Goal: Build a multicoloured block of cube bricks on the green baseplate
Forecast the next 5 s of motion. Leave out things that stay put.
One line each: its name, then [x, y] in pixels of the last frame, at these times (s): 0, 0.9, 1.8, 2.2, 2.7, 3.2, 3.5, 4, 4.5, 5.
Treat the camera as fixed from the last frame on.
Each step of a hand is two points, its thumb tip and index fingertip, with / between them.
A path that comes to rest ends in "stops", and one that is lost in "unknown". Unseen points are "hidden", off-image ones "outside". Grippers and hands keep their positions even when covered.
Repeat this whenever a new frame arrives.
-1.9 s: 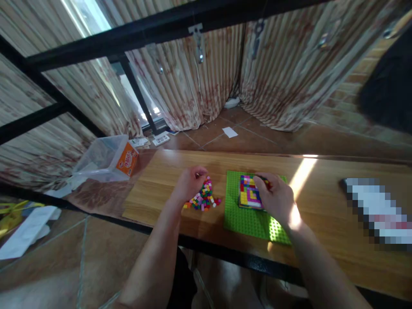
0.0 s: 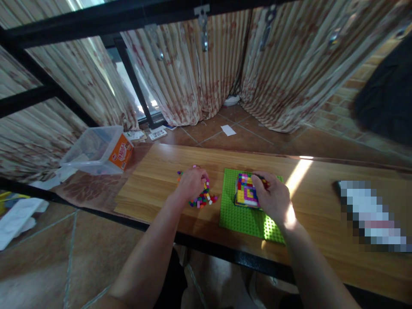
left hand: [203, 180]/[207, 183] [245, 179]/[242, 183] [235, 182]/[240, 180] [236, 183]/[241, 181] [237, 185]/[242, 183] [230, 182]/[234, 180] [208, 179]/[214, 178] [203, 182]/[209, 185] stops
right hand: [253, 176]/[251, 175] [240, 186]/[240, 181] [250, 181]/[247, 181] [248, 179]/[248, 180] [245, 179]/[248, 176] [246, 179]/[249, 174] [253, 176]/[251, 174] stops

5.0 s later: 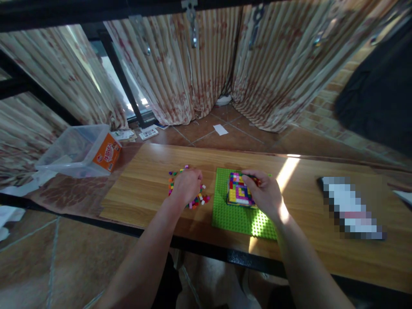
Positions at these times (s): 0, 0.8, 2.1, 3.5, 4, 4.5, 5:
light pink cube brick: hidden [214, 176] [220, 181] [222, 179] [227, 180] [231, 183] [244, 176]
left hand: [197, 181]/[201, 183] [213, 177]/[215, 180] [219, 183]/[220, 185] [221, 183]/[226, 181] [226, 181]/[230, 181] [234, 186]/[236, 186] [220, 182]/[225, 181]
right hand: [244, 176]/[241, 174] [244, 176]/[241, 174] [244, 176]/[241, 174] [244, 177]/[241, 175] [239, 181]/[234, 178] [232, 185]/[227, 181] [245, 178]/[244, 177]

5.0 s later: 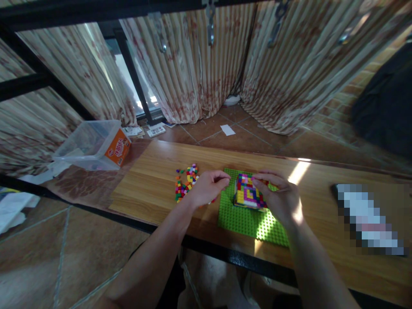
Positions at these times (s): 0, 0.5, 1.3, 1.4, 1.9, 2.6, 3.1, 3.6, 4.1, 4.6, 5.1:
pink cube brick: hidden hidden hidden hidden hidden hidden [223, 176] [239, 182] [238, 182] [253, 182] [251, 182]
left hand: [228, 182]/[232, 182] [231, 184]/[236, 185] [238, 190]/[243, 187] [237, 189]/[242, 187] [227, 191]/[230, 191] [217, 186]/[213, 193] [225, 175]/[223, 180] [245, 180]/[237, 184] [242, 176]/[237, 184] [233, 179]/[232, 183] [236, 185]/[239, 182]
right hand: [253, 179]/[253, 178] [250, 182]/[249, 180] [247, 182]/[252, 171] [248, 181]/[252, 170] [247, 180]/[252, 170] [248, 177]/[249, 170] [264, 174]/[261, 168] [240, 186]/[235, 177] [242, 185]/[238, 183] [256, 184]/[256, 182] [251, 182]/[254, 179]

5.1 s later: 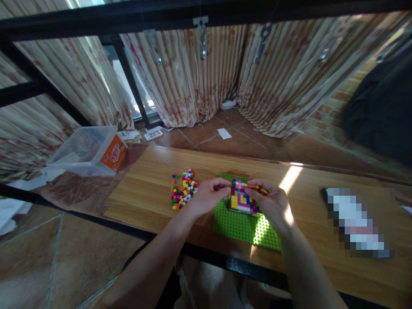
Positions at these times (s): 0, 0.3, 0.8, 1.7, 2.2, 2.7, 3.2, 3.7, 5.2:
red cube brick: hidden hidden hidden [210, 204] [222, 190] [232, 192] [233, 192] [238, 187] [247, 189]
left hand: [230, 191]/[234, 188] [231, 192]/[235, 188] [233, 194]/[236, 190] [204, 207]/[210, 212] [221, 194]/[222, 195] [239, 198]/[230, 195] [241, 200]/[233, 193] [237, 196]/[232, 191] [234, 196]/[238, 190]
right hand: [244, 187]/[248, 184] [243, 188]/[247, 179] [243, 187]/[246, 180] [247, 185]/[249, 179] [256, 181]/[255, 180] [236, 196]/[229, 191] [236, 196]/[231, 192] [243, 193]/[240, 190] [247, 189]/[251, 177]

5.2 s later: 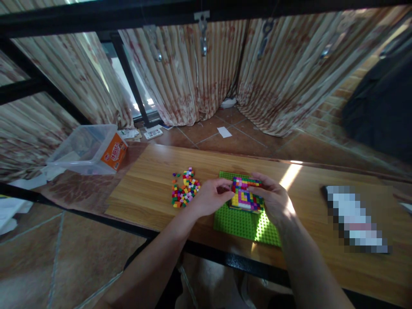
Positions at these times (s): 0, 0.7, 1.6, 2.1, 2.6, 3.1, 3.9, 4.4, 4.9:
white cube brick: hidden [206, 203] [235, 185] [256, 182] [253, 186] [252, 186] [250, 186] [250, 187] hidden
left hand: [235, 194]/[239, 188] [202, 205]/[211, 207] [236, 188]/[237, 186] [229, 185]/[232, 183] [230, 186]/[234, 186] [228, 186]/[233, 185] [228, 186]/[232, 186] [228, 186]/[232, 186] [207, 186]/[213, 185]
right hand: [247, 187]/[251, 175] [254, 182]/[257, 175] [239, 189]/[237, 185] [257, 184]/[257, 183] [253, 187]/[254, 186] [253, 186]/[256, 184] [249, 186]/[249, 180] [249, 185]/[249, 178] [253, 182]/[254, 176]

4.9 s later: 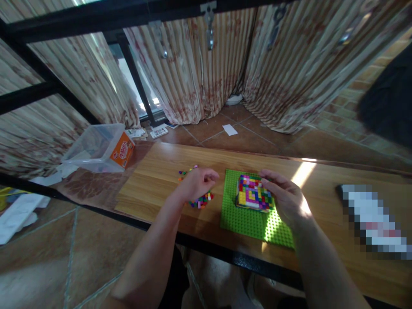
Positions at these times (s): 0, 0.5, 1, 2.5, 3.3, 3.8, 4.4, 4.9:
red cube brick: hidden hidden [214, 192] [265, 185] [263, 187] hidden hidden hidden
white cube brick: hidden hidden hidden hidden [212, 190] [216, 185] [236, 183] [237, 180]
left hand: [213, 184]/[219, 183] [208, 201]/[214, 201] [210, 193]/[213, 196] [212, 190]/[216, 188] [210, 193]/[215, 194] [215, 188]/[216, 192] [234, 186]/[237, 175] [237, 186]/[238, 177]
right hand: [261, 180]/[262, 174] [263, 178]/[264, 174] [263, 178]/[265, 173] [265, 186]/[266, 184] [263, 186]/[265, 180] [263, 185]/[266, 177] [242, 186]/[237, 180] [241, 182]/[237, 182]

